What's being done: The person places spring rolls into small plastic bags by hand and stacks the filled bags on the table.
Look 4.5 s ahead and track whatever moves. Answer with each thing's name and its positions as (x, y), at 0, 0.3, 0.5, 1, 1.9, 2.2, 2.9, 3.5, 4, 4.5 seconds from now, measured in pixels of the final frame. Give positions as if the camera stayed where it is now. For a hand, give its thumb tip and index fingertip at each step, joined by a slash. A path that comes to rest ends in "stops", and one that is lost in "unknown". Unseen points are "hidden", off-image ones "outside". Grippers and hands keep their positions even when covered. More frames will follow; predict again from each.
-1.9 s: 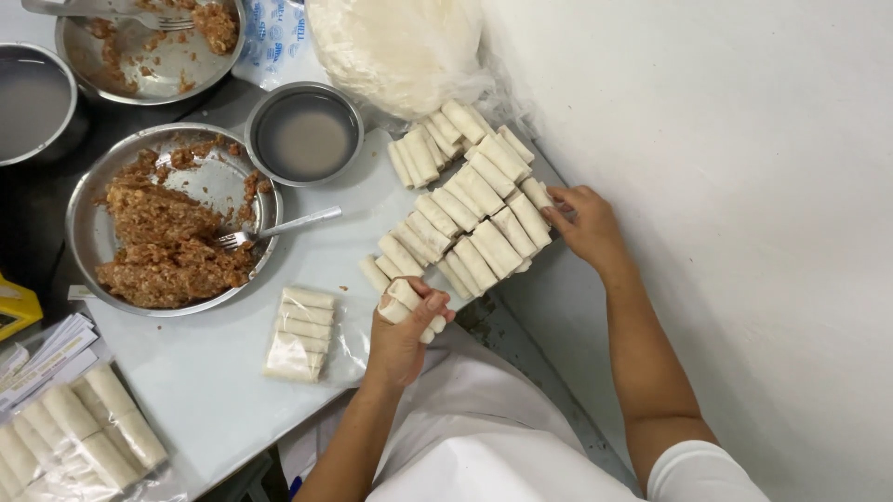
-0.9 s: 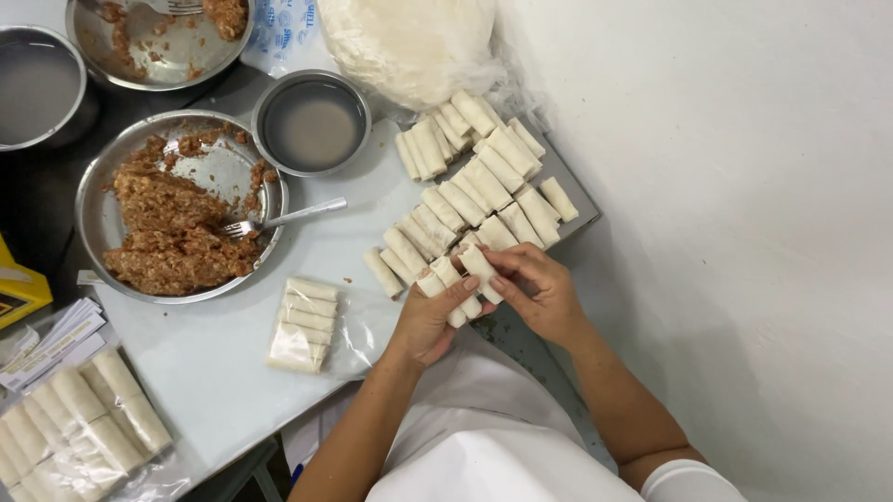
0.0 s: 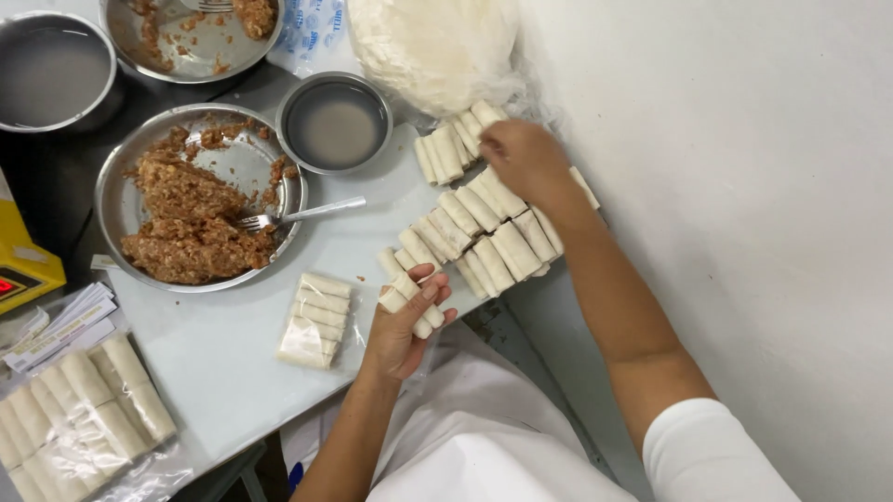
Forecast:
bunch of spring rolls: (412, 305) (395, 307) (386, 305) (445, 227) (448, 247) (444, 259) (414, 290) (364, 311) (393, 308) (401, 322)
two white spring rolls: (448, 149) (448, 149) (455, 147) (492, 200) (470, 234) (464, 250) hidden hidden hidden hidden
white spring roll: hidden hidden hidden hidden hidden hidden (475, 208) (475, 208) (460, 232) (420, 310)
left hand: (436, 286)/(432, 266) (420, 289)/(418, 268) (407, 285)/(407, 265) (473, 211)/(463, 189) (476, 237)/(476, 228) (468, 249)/(469, 243) (436, 280)/(440, 249) (383, 301)/(385, 265) (420, 300)/(414, 265) (426, 318)/(420, 286)
right hand: (482, 149)/(484, 140) (437, 153)/(439, 125) (457, 145)/(455, 115) (502, 197)/(504, 168) (478, 241)/(474, 215) (470, 251)/(468, 225) (447, 282)/(448, 250) (488, 318)/(490, 304) (469, 251)/(482, 223) (430, 305)/(424, 281)

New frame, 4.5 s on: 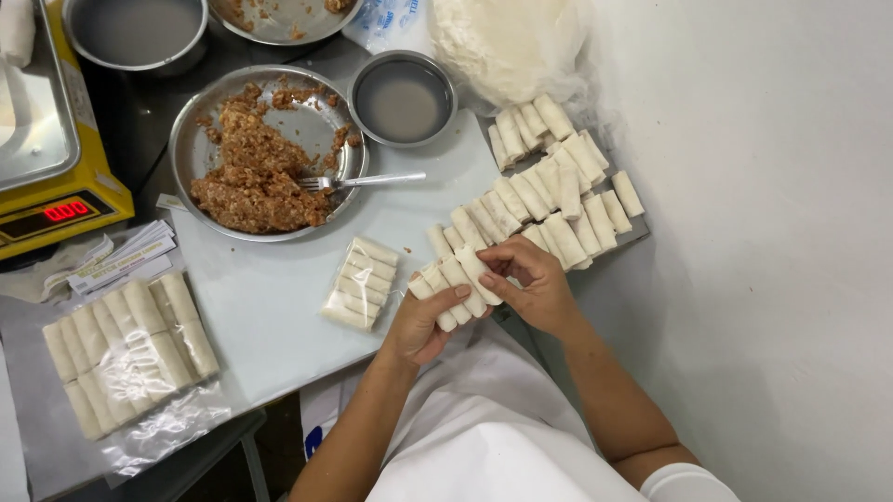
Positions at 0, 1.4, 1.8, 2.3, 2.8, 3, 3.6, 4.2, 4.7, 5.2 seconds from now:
bunch of spring rolls: (452, 289) (460, 326) (511, 331) (450, 301) (408, 308) (383, 298) (384, 305) (379, 299) stops
white spring roll: (479, 276) (481, 318) (528, 320) (463, 289) (415, 293) (389, 282) hidden hidden hidden hidden
left hand: (478, 287)/(473, 257) (484, 326)/(482, 280) (390, 346)/(342, 263) (388, 337)/(365, 277) (389, 333)/(360, 274) (365, 322)/(332, 268) (404, 350)/(377, 274) (478, 274)/(486, 238) (541, 263)/(554, 252) (529, 244)/(541, 222)
right hand: (482, 276)/(479, 253) (464, 373)/(488, 297) (506, 364)/(533, 307) (450, 335)/(461, 276) (414, 326)/(418, 271) (395, 329)/(397, 270) (390, 334)/(379, 271) (496, 180)/(504, 178) (563, 175)/(571, 163) (567, 236)/(578, 218)

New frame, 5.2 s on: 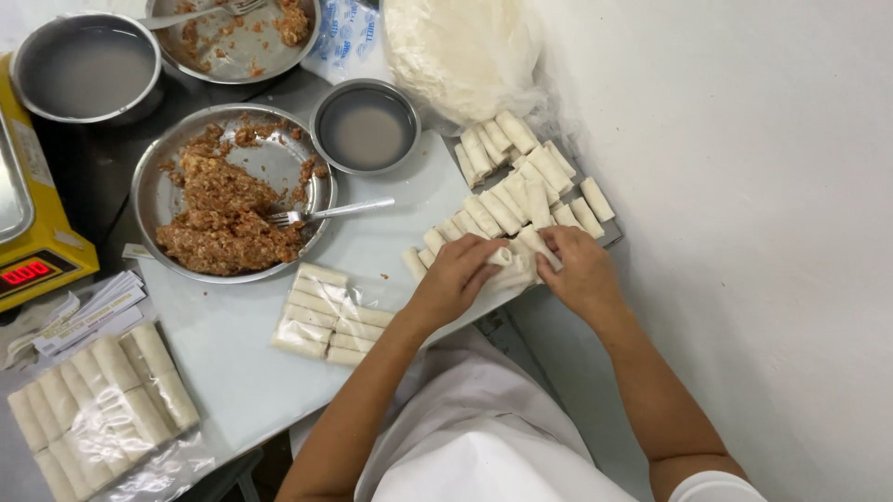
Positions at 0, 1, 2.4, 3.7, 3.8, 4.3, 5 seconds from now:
white spring roll: (498, 258) (406, 274) (419, 276) (430, 274) (427, 269) (434, 267) (433, 311)
white spring roll: (516, 132) (516, 132) (516, 132) (512, 132) (520, 126) (450, 257) (440, 300)
left hand: (497, 268)/(506, 245) (414, 264)/(398, 248) (425, 268)/(413, 241) (428, 261)/(429, 233) (426, 257)/(428, 228) (433, 253)/(435, 224) (425, 301)/(397, 263)
right hand: (535, 255)/(544, 236) (458, 229)/(444, 200) (484, 213)/(500, 186) (511, 132)/(514, 116) (521, 125)/(525, 111) (456, 260)/(452, 234) (432, 337)/(433, 273)

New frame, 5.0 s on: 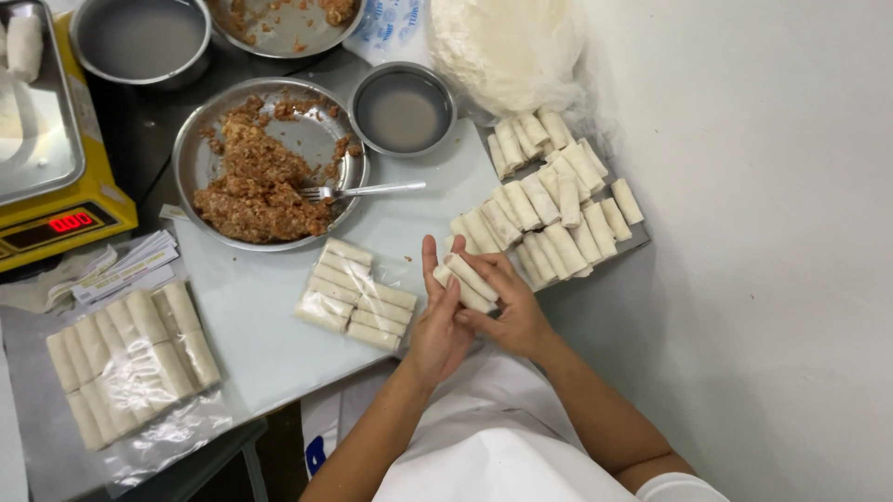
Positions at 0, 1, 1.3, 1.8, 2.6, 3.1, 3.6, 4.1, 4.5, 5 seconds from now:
white spring roll: (462, 290) (457, 308) hidden hidden hidden (422, 387) (388, 384) (394, 369) (398, 370) (466, 328)
white spring roll: (472, 278) (461, 298) hidden hidden hidden (415, 372) (379, 368) (386, 354) (392, 352) (467, 314)
left hand: (455, 278)/(429, 240) (449, 303)/(447, 301) (452, 301)/(449, 303) (453, 301)/(450, 298) (457, 303)/(453, 274) (422, 400)/(422, 369) (386, 396)/(387, 360) (392, 379)/(393, 345) (397, 381)/(401, 348) (430, 327)/(442, 295)
right hand: (459, 314)/(465, 252) (436, 322)/(465, 275) (434, 321)/(459, 277) (447, 314)/(455, 265) (446, 321)/(462, 259) (459, 328)/(451, 311) (425, 313)/(419, 299) (405, 312)/(384, 287) (472, 310)/(467, 302) (465, 338)/(471, 307)

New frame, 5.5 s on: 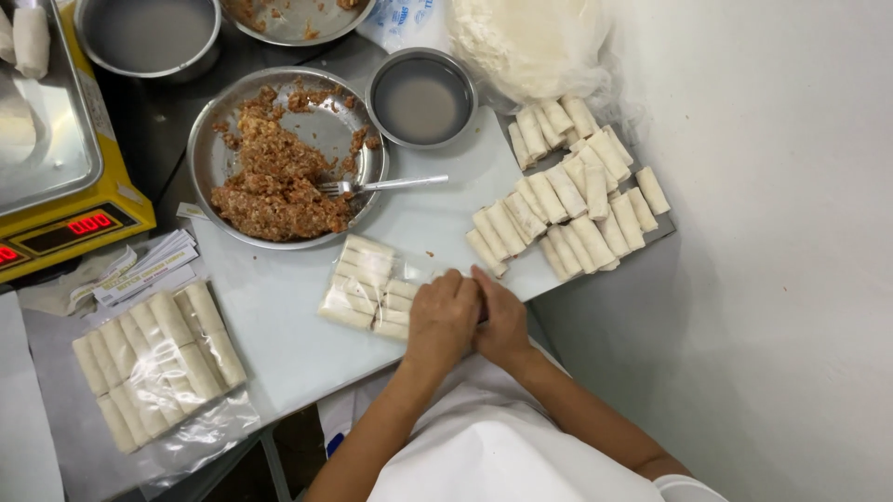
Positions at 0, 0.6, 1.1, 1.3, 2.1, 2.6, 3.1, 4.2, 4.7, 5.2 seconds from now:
small clear bag of spring rolls: (377, 289) (377, 287) (378, 290) (388, 294) (386, 289) (387, 295) (220, 343) (131, 350) stops
left hand: (471, 291)/(468, 296) (474, 293)/(472, 291) (475, 299)/(474, 287) (352, 293)/(346, 269) (442, 350)/(438, 314) (442, 352)/(457, 338) (217, 409)/(201, 399) (390, 353)/(394, 340) (393, 349)/(397, 338) (386, 324)/(379, 300)
right hand: (454, 313)/(478, 266) (480, 317)/(497, 270) (472, 311)/(471, 258) (466, 311)/(466, 266) (468, 330)/(466, 275) (463, 349)/(456, 298) (258, 396)/(242, 389) (447, 38)/(441, 43) (449, 55)/(434, 53) (464, 16)/(470, 20)

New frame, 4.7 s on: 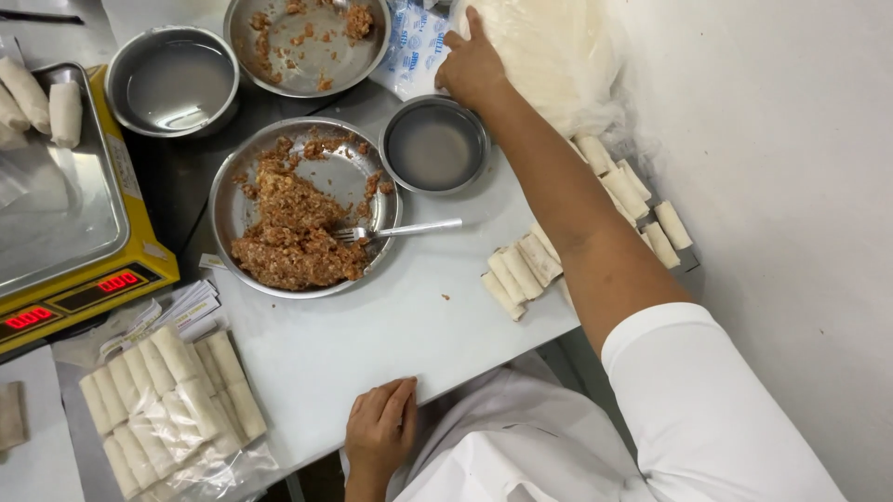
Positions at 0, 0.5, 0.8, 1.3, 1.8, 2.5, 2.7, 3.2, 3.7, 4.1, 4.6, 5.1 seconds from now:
empty clear plastic bag: hidden (456, 73) (431, 270) (465, 365) (427, 375) (420, 357) (404, 352) (387, 361) stops
white spring roll: hidden hidden (617, 238) (617, 238) (617, 238) (617, 238) (617, 238) (640, 217) (655, 230) (609, 222) (652, 225) (600, 261)
white spring roll: hidden hidden hidden hidden hidden hidden hidden hidden hidden hidden (567, 230) (572, 262)
left hand: (408, 393)/(412, 382) (400, 369)/(392, 345) (432, 300)/(408, 275) (465, 377)/(444, 336) (342, 397)/(319, 374) (341, 377)/(352, 358) (337, 371)/(347, 353) (561, 278)/(589, 261) (597, 231)/(594, 207) (544, 264)/(558, 241) (560, 263)/(580, 255) (577, 248)/(582, 215)
right hand: (457, 93)/(442, 90) (469, 75)/(475, 78) (470, 251)/(469, 246) (444, 404)/(438, 341) (479, 344)/(485, 347) (491, 334)/(502, 346) (627, 256)/(630, 242) (644, 215)/(653, 186) (663, 224)/(675, 198) (601, 228)/(612, 205) (663, 219)/(676, 194) (606, 257)/(620, 241)

